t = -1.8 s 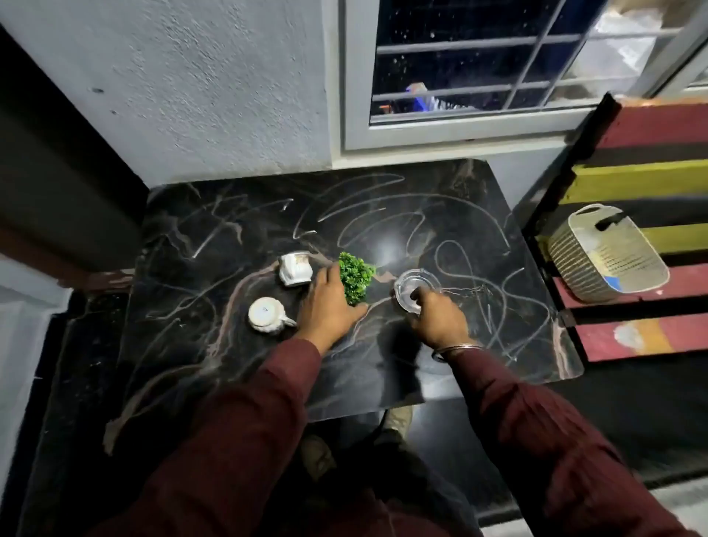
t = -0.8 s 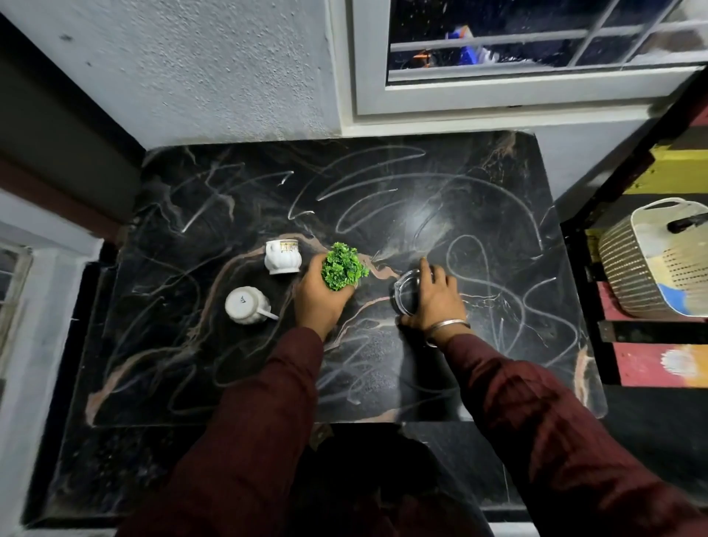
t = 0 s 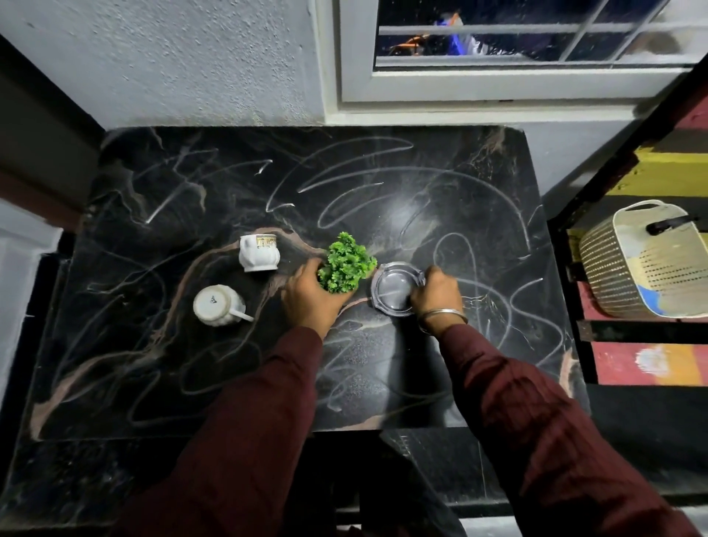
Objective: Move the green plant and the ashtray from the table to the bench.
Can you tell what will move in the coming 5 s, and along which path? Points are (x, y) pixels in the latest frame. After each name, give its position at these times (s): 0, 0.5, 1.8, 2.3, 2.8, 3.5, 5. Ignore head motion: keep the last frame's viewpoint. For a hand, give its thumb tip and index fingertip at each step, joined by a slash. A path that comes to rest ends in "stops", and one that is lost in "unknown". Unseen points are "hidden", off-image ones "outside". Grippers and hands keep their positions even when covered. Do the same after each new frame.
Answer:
small green potted plant: (345, 264) (347, 240) outside outside outside outside hidden
clear glass ashtray: (396, 289) (425, 267) outside outside outside outside outside
left hand: (360, 287)/(331, 269) (368, 274)/(351, 255) outside outside outside outside outside
right hand: (421, 289)/(425, 283) (440, 279)/(448, 276) outside outside outside outside outside

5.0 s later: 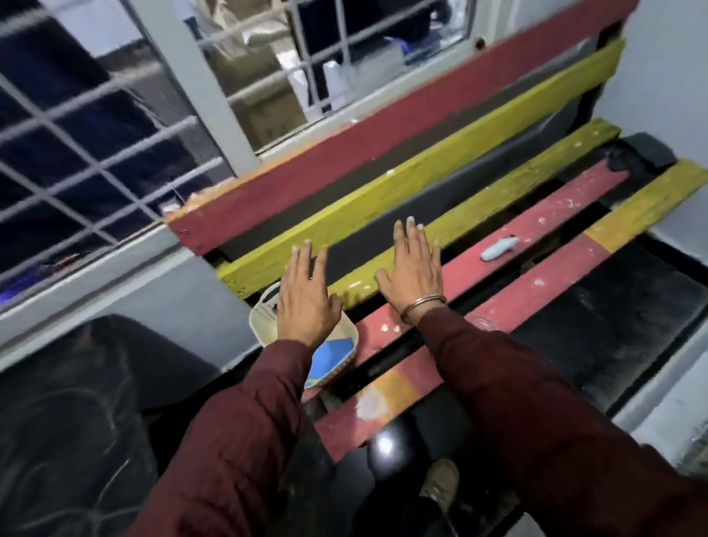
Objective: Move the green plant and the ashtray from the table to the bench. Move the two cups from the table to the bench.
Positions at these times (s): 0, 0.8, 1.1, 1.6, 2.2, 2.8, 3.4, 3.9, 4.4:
white teacup: hidden outside outside outside outside outside outside outside (211, 445)
white teacup: hidden outside outside outside outside outside outside (9, 494) (270, 436)
left hand: (331, 298)/(319, 250) outside outside outside outside outside outside outside (223, 481)/(205, 442)
right hand: (381, 271)/(402, 223) outside outside outside outside outside outside outside/(25, 476) (244, 456)/(286, 416)

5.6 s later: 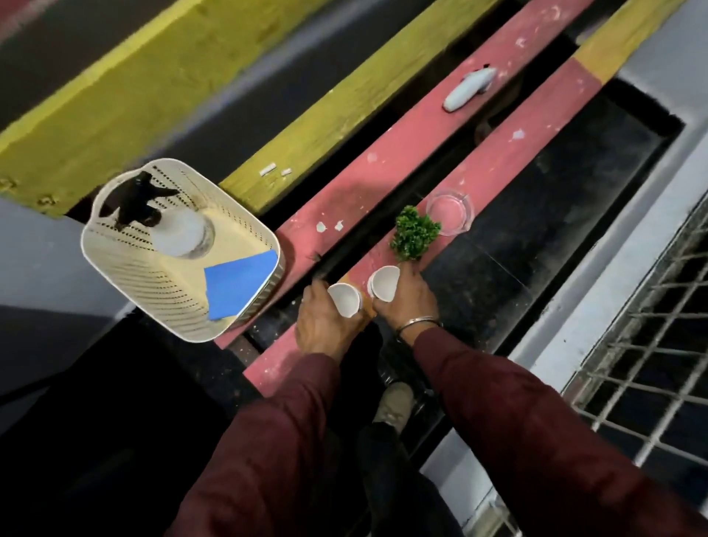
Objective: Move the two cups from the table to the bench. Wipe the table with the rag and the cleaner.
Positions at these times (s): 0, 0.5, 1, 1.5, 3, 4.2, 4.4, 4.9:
white teacup: (384, 283) (376, 277) (380, 277) (395, 270) (395, 270) hidden hidden hidden
blue rag: (237, 283) (237, 283) (237, 283) (237, 283) (190, 282) hidden hidden hidden
left hand: (368, 305)/(330, 294) (374, 310)/(338, 292) (373, 315)/(334, 289) (236, 282)/(207, 249) (163, 202)/(144, 200) unknown
right hand: (370, 296)/(400, 271) (371, 295)/(394, 255) (379, 301)/(398, 280) (287, 264)/(293, 242) (216, 270)/(214, 264) unknown

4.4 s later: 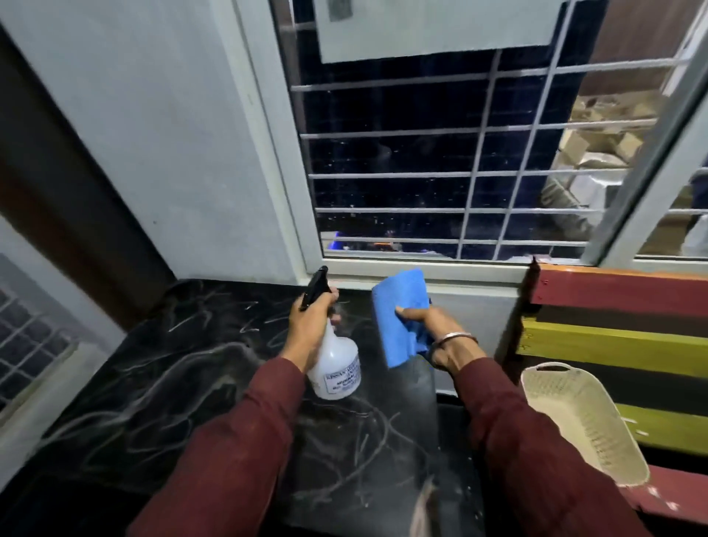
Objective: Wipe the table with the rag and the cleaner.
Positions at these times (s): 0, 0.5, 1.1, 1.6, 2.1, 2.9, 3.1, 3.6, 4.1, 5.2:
white spray bottle with black trigger: (331, 352) (289, 356) (238, 340) (154, 353) (144, 368) (137, 350) (143, 347) (148, 336) (147, 326) (136, 329)
blue rag: (400, 316) (304, 304) (277, 290) (242, 298) (240, 299) (225, 309) (222, 299) (210, 319) (196, 299) (216, 288)
left hand: (334, 297)/(336, 295) (300, 301)/(291, 293) (235, 287)/(236, 286) (176, 312)/(174, 319) (165, 327)/(167, 329) (158, 309)/(158, 315) (163, 298)/(164, 305) (166, 291)/(160, 298) (163, 282)/(158, 289) (150, 284)/(148, 289)
right hand: (392, 315)/(394, 312) (300, 301)/(308, 302) (282, 285)/(285, 288) (253, 293)/(256, 295) (248, 293)/(255, 295) (233, 310)/(241, 307) (226, 311)/(234, 310) (186, 327)/(205, 319) (184, 310)/(195, 298) (205, 297)/(221, 287)

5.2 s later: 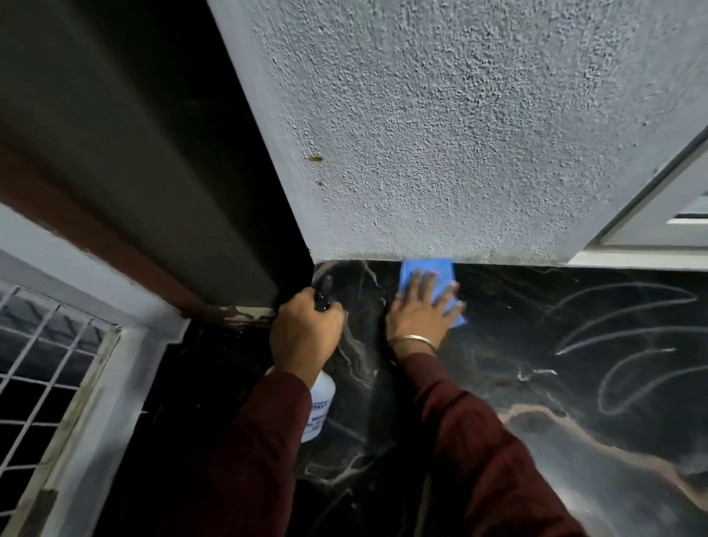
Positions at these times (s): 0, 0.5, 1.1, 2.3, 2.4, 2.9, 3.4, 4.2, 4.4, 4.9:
white spray bottle with black trigger: (315, 387) (331, 390) (345, 404) (298, 386) (298, 387) (298, 381) (303, 385) (320, 414) (349, 418) (452, 427)
blue rag: (429, 286) (485, 302) (524, 305) (401, 287) (410, 284) (346, 279) (365, 290) (411, 342) (523, 324) (657, 341)
left hand: (330, 302)/(326, 311) (345, 297)/(340, 306) (356, 311)/(354, 322) (311, 298)/(305, 311) (309, 300)/(303, 314) (305, 293)/(299, 306) (311, 289)/(307, 301) (328, 321)/(325, 333) (363, 321)/(357, 331) (497, 376)/(493, 380)
right hand: (400, 300)/(418, 276) (471, 330)/(472, 304) (498, 325)/(512, 304) (340, 287)/(340, 280) (365, 292)/(367, 284) (326, 293)/(324, 287) (349, 312)/(346, 294) (419, 375)/(412, 343) (510, 350)/(521, 328) (641, 366)/(648, 344)

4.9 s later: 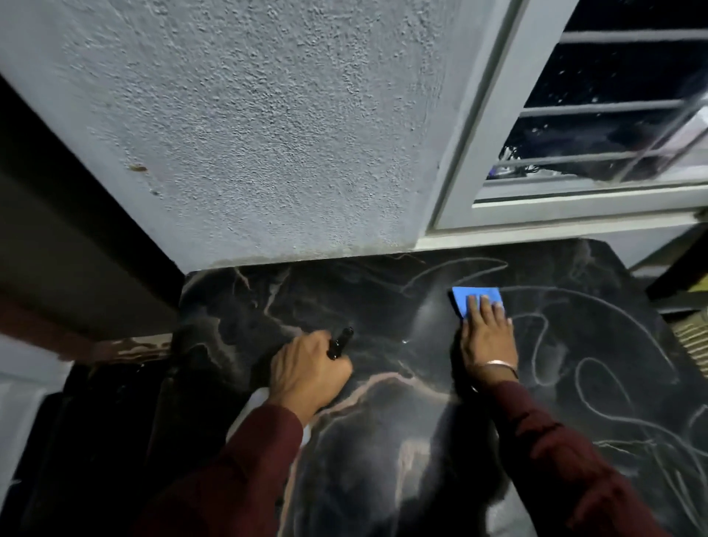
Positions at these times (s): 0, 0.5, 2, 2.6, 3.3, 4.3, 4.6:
white spray bottle with black trigger: (297, 404) (351, 389) (427, 362) (516, 363) (519, 343) (499, 395) (472, 419)
blue rag: (477, 301) (445, 271) (477, 314) (610, 288) (595, 247) (492, 328) (527, 321)
left hand: (337, 351)/(332, 355) (365, 315)/(361, 323) (442, 281)/(433, 288) (541, 307)/(533, 309) (521, 274)/(521, 281) (503, 306)/(497, 314) (477, 323)/(471, 332)
right hand: (467, 323)/(473, 305) (433, 292)/(437, 277) (491, 343)/(477, 317) (610, 313)/(602, 291) (586, 266)/(589, 243) (493, 364)/(479, 338) (537, 354)/(520, 329)

